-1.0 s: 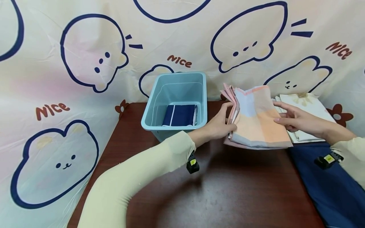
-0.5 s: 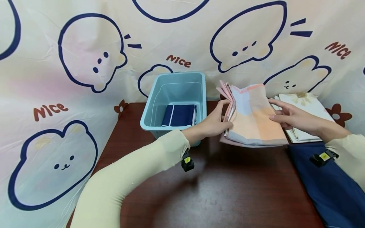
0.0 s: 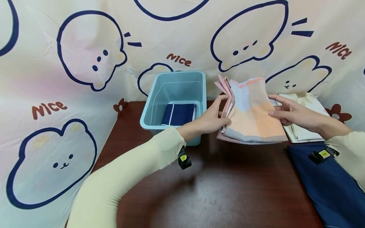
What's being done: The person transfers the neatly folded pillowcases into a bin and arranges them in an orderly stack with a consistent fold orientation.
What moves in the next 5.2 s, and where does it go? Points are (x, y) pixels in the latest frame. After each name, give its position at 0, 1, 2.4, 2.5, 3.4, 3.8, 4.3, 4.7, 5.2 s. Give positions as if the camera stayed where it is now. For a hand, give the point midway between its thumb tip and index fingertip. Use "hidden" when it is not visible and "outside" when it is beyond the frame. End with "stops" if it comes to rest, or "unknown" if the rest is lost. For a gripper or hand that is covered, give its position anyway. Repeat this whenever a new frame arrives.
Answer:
pastel plaid folded pillowcase: (250, 111) (239, 104) (221, 99) (219, 99) (204, 96) (200, 97) (193, 96) (188, 96) (183, 95)
left hand: (226, 108) (216, 101) (196, 94) (194, 94) (182, 92) (179, 91) (173, 90) (168, 89) (163, 88)
right hand: (262, 103) (252, 96) (235, 92) (233, 91) (218, 89) (214, 90) (208, 90) (203, 90) (197, 89)

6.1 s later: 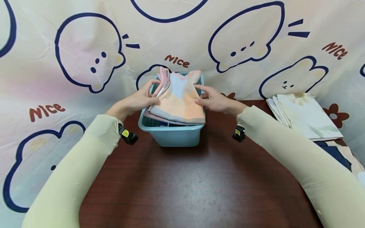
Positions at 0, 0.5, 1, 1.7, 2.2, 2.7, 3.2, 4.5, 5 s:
pastel plaid folded pillowcase: (176, 98) (174, 99) (173, 100) (176, 101) (177, 103) (177, 103) (176, 105) (184, 114) (184, 114)
left hand: (157, 92) (156, 93) (156, 93) (158, 96) (159, 98) (159, 99) (160, 99) (165, 105) (166, 104)
right hand: (190, 92) (186, 93) (185, 94) (183, 97) (184, 101) (185, 102) (188, 102) (184, 102) (183, 100)

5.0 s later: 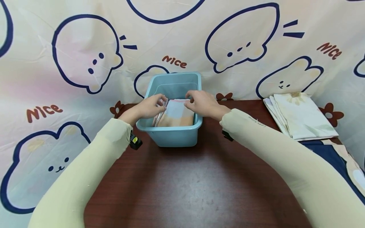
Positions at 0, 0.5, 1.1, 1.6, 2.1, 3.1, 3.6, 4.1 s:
left hand: (163, 105) (164, 105) (172, 106) (175, 109) (181, 112) (192, 118) (203, 119) (216, 126)
right hand: (181, 101) (182, 100) (186, 103) (192, 108) (198, 112) (217, 123) (228, 123) (237, 125)

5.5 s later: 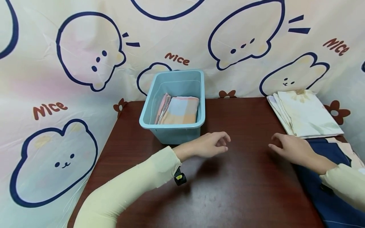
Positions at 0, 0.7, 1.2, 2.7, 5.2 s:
navy folded pillowcase with peach and white patch: (335, 199) (330, 189) (327, 184) (285, 176) (289, 174)
left hand: (226, 145) (222, 150) (221, 150) (234, 154) (252, 159)
right hand: (267, 143) (291, 157) (284, 156) (247, 143) (293, 160)

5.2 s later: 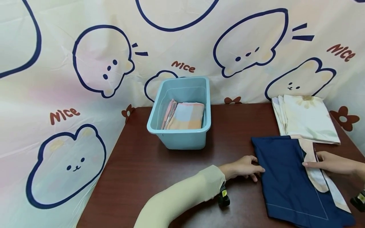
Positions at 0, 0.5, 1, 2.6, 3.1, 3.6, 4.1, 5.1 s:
navy folded pillowcase with peach and white patch: (297, 181) (298, 180) (298, 179) (294, 176) (291, 174) (290, 172) (287, 170) (283, 164)
left hand: (259, 165) (259, 166) (259, 166) (257, 163) (257, 159) (255, 157) (254, 155) (249, 153)

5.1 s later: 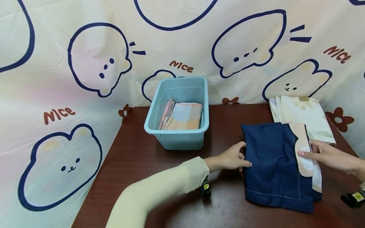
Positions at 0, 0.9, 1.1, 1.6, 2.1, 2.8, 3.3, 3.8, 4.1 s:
navy folded pillowcase with peach and white patch: (280, 165) (276, 155) (275, 153) (273, 147) (270, 144) (266, 137) (263, 134) (260, 130) (258, 128)
left hand: (246, 153) (242, 145) (241, 143) (240, 138) (236, 135) (231, 129) (228, 124) (224, 120) (223, 117)
right hand: (293, 147) (292, 143) (292, 142) (290, 135) (288, 131) (282, 122) (279, 118) (275, 114) (274, 111)

